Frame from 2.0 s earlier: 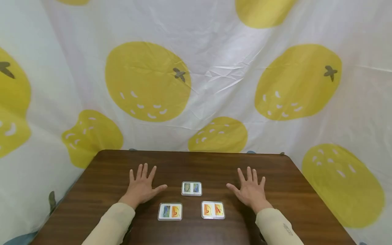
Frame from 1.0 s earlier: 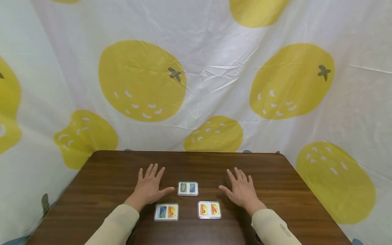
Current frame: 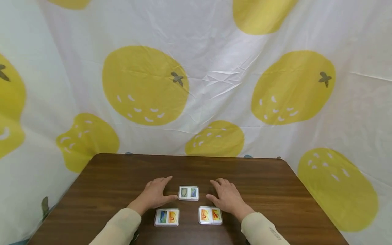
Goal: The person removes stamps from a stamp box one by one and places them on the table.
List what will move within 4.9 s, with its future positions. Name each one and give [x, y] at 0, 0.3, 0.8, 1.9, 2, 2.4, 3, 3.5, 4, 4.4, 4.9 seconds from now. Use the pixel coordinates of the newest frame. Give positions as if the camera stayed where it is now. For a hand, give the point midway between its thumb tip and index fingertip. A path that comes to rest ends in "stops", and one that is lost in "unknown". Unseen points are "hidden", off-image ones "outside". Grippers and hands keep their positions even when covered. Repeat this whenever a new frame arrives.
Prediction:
left hand: [178, 183] [179, 184] [181, 187] stops
right hand: [210, 184] [205, 184] [197, 185] [192, 187] stops

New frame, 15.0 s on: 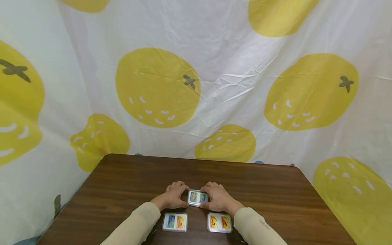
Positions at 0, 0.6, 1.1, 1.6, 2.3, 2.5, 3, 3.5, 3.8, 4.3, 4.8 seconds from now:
clear plastic box lid: [198, 197] [200, 196] [209, 193] [225, 195] [244, 199] [246, 199] [249, 203] stops
right hand: [202, 193] [204, 192] [212, 190] [228, 192] [245, 195] [247, 196] [249, 198] [247, 195] [242, 188] [230, 182] [222, 180]

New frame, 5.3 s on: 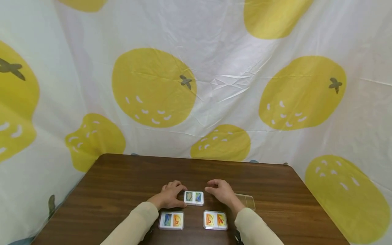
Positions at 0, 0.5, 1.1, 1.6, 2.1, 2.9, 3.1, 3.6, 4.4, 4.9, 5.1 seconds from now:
blue-green landscape stamp: [198, 197] [198, 197] [198, 197] [199, 197] [199, 197] [200, 197] [200, 195] [201, 193] [207, 192] [214, 194] [217, 195]
right hand: [208, 182] [206, 186] [203, 188] [203, 189] [203, 190] [203, 188] [203, 187] [205, 185] [211, 185] [217, 187] [219, 189]

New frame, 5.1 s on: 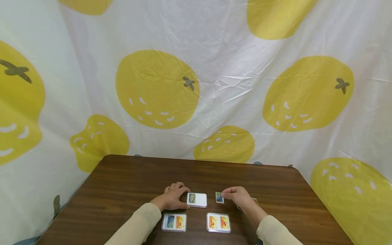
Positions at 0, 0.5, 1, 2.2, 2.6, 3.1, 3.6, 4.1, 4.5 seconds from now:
right hand: [223, 191] [224, 192] [225, 192] [226, 193] [226, 192] [222, 190] [214, 188] [208, 187] [206, 186]

